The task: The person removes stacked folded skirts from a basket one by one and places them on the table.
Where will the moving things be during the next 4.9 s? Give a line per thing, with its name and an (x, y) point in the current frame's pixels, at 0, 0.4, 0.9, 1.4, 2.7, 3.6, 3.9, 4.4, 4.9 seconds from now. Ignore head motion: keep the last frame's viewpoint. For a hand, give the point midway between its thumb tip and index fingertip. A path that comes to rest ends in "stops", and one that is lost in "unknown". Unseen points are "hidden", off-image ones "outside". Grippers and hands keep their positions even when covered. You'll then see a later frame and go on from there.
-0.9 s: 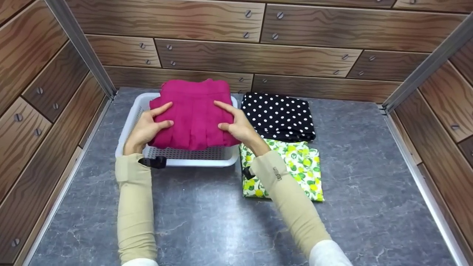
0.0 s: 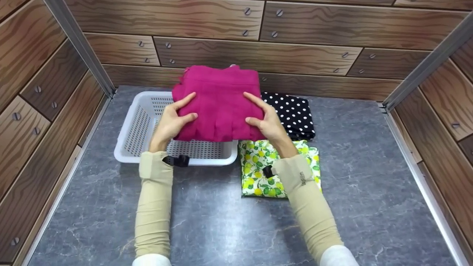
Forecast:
folded magenta skirt: (220, 103) (233, 106) (253, 109) (277, 112) (326, 127) (349, 139) (352, 146) (359, 158) (354, 164)
left hand: (204, 109) (218, 111) (237, 114) (260, 117) (306, 132) (331, 145) (337, 153) (344, 165) (339, 177)
right hand: (252, 111) (266, 114) (285, 119) (307, 122) (356, 139) (378, 149) (382, 155) (387, 162) (385, 174)

